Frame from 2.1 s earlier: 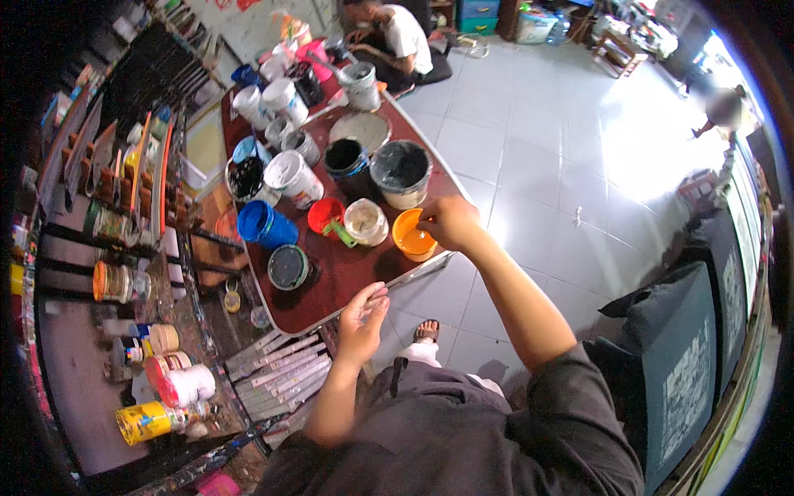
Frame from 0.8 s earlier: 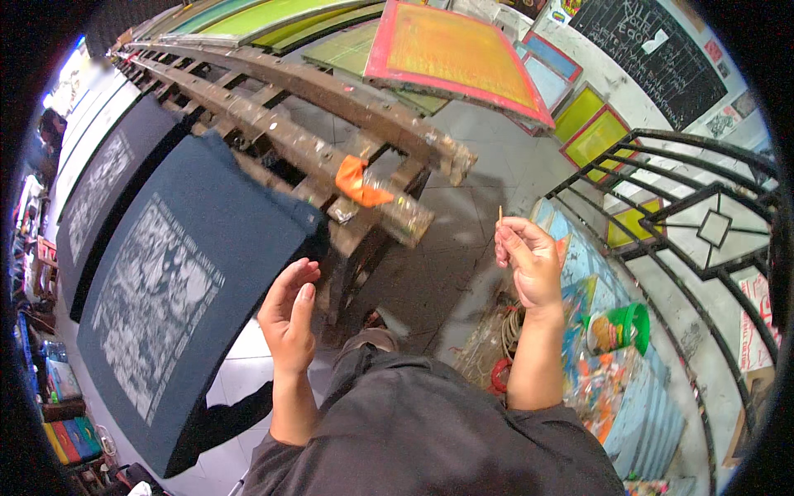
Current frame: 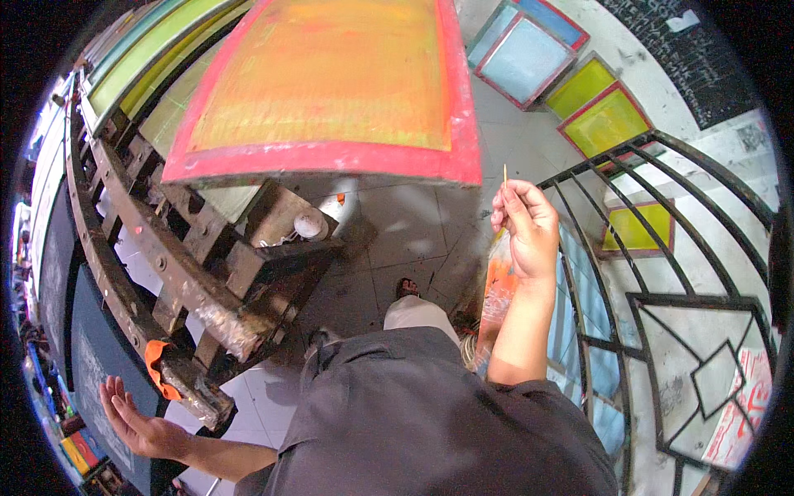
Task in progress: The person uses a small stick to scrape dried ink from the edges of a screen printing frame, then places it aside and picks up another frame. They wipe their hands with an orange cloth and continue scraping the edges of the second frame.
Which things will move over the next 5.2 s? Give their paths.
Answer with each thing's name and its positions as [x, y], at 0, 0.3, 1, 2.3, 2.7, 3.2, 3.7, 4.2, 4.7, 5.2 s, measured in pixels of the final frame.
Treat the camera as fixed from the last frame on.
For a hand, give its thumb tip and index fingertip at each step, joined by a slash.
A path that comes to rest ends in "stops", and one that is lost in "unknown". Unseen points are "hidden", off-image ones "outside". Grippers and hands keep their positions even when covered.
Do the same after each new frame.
small wooden stick: [505, 180] [503, 136] hidden [214, 157] [214, 151] stops
left hand: [115, 397]/[101, 380] [168, 322]/[147, 299] [199, 278]/[183, 268] [227, 195]/[187, 156] stops
right hand: [508, 190]/[500, 188] [507, 145]/[500, 146] [510, 94]/[504, 95] [222, 150]/[223, 148] [222, 146]/[223, 145] [220, 148]/[222, 147] stops

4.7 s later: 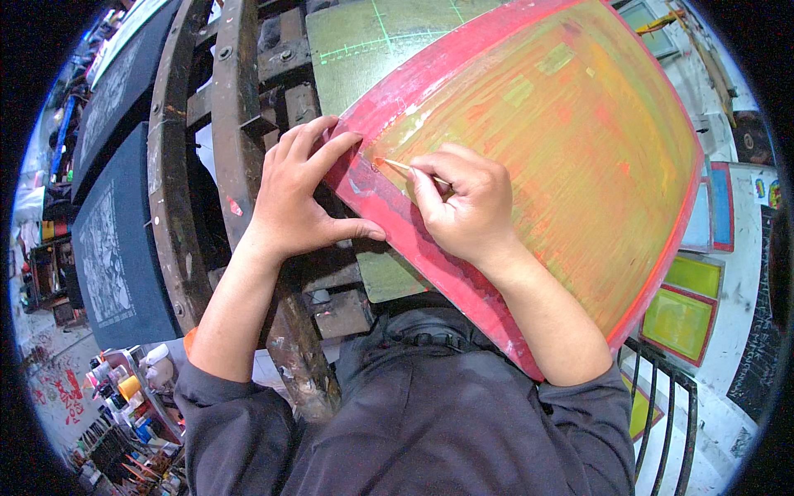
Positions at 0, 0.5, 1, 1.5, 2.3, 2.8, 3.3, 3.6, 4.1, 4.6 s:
small wooden stick: [402, 167] [397, 169] [401, 170] [411, 151] [408, 162] [402, 167] stops
left hand: [376, 235]/[359, 132] [375, 234]/[358, 132] [377, 235]/[359, 133] [377, 232]/[367, 140] [370, 207]/[356, 134] [374, 213]/[354, 129] stops

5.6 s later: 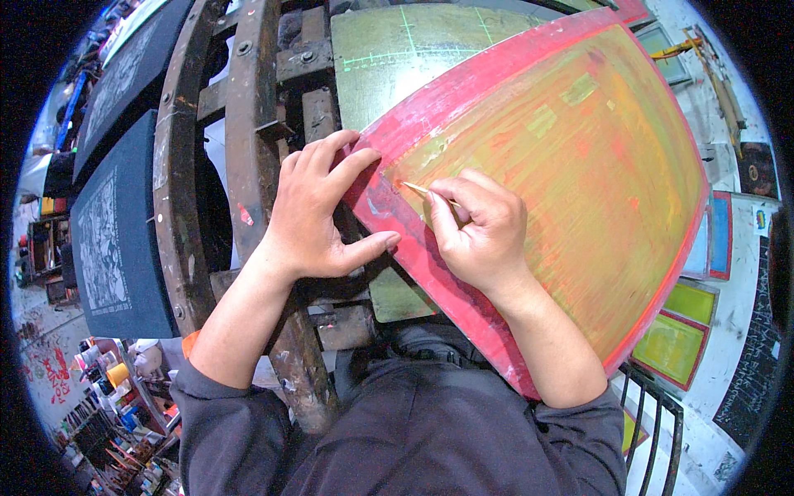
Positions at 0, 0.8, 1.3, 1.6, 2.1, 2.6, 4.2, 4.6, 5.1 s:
small wooden stick: [421, 190] [430, 160] [430, 159] [431, 161] [429, 159] hidden [430, 165] [430, 181] [425, 193]
right hand: [435, 196]/[437, 194] [443, 167]/[443, 170] stops

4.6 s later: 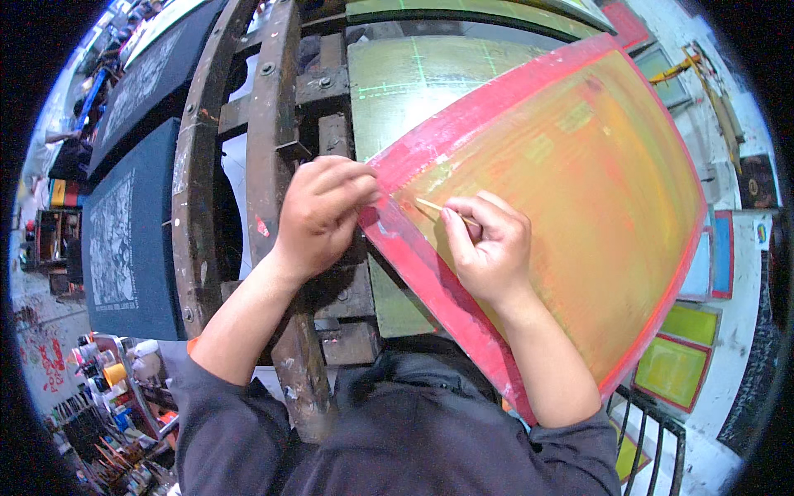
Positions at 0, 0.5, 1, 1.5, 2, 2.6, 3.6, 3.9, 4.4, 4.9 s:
small wooden stick: [434, 207] [429, 218] [433, 215] [427, 217] [430, 214] [425, 216] [422, 212] [438, 193] stops
left hand: [360, 201]/[373, 187] [383, 243]/[390, 166] stops
right hand: [450, 211]/[451, 212] [442, 221]/[441, 219] [447, 221]/[447, 218] [441, 223]/[443, 221] [444, 216]/[444, 216] [441, 218]/[439, 217] [434, 216]/[434, 213] [452, 204]/[451, 205] stops

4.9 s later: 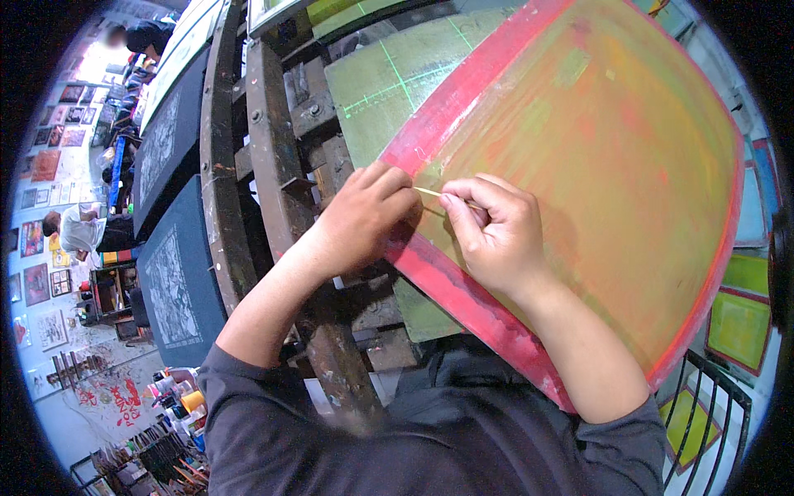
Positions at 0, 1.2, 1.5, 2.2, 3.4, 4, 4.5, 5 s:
small wooden stick: [432, 192] [433, 192] [436, 188] [437, 188] [437, 192] [455, 177] stops
left hand: [395, 224]/[412, 203] [400, 217]/[415, 206] [404, 215]/[416, 196] [391, 211]/[398, 201] [298, 243]/[284, 228] [254, 313]/[257, 306] [273, 268]/[266, 236] [284, 262]/[265, 233]
right hand: [447, 196]/[450, 198] [449, 198]/[448, 201] [453, 190]/[453, 194] [451, 192]/[454, 194] [452, 194]/[452, 195] [465, 182]/[466, 182] stops

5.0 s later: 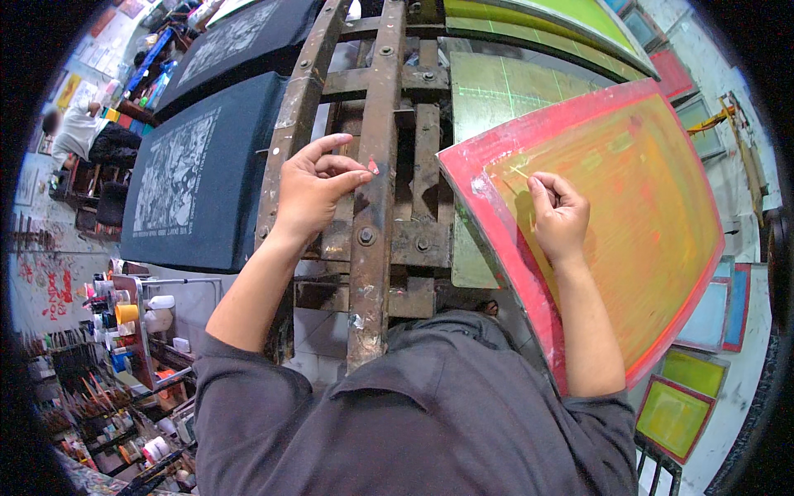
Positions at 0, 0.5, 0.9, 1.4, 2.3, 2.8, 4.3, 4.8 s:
small wooden stick: [525, 175] [522, 175] [521, 176] [520, 175] [520, 174] [521, 175] [514, 177] [499, 190]
left hand: [363, 172]/[353, 141] [356, 165]/[357, 136] [344, 194]/[372, 158] [343, 198]/[361, 152] [351, 205]/[343, 165] [353, 202]/[353, 170] [474, 252]/[471, 189] [487, 235]/[475, 186]
right hand: [532, 181]/[530, 182] [530, 182]/[528, 182] [528, 183]/[528, 181] [528, 182]/[528, 182] [530, 178]/[529, 179] [530, 179]/[528, 179] [523, 183]/[524, 182] [507, 206]/[511, 196]

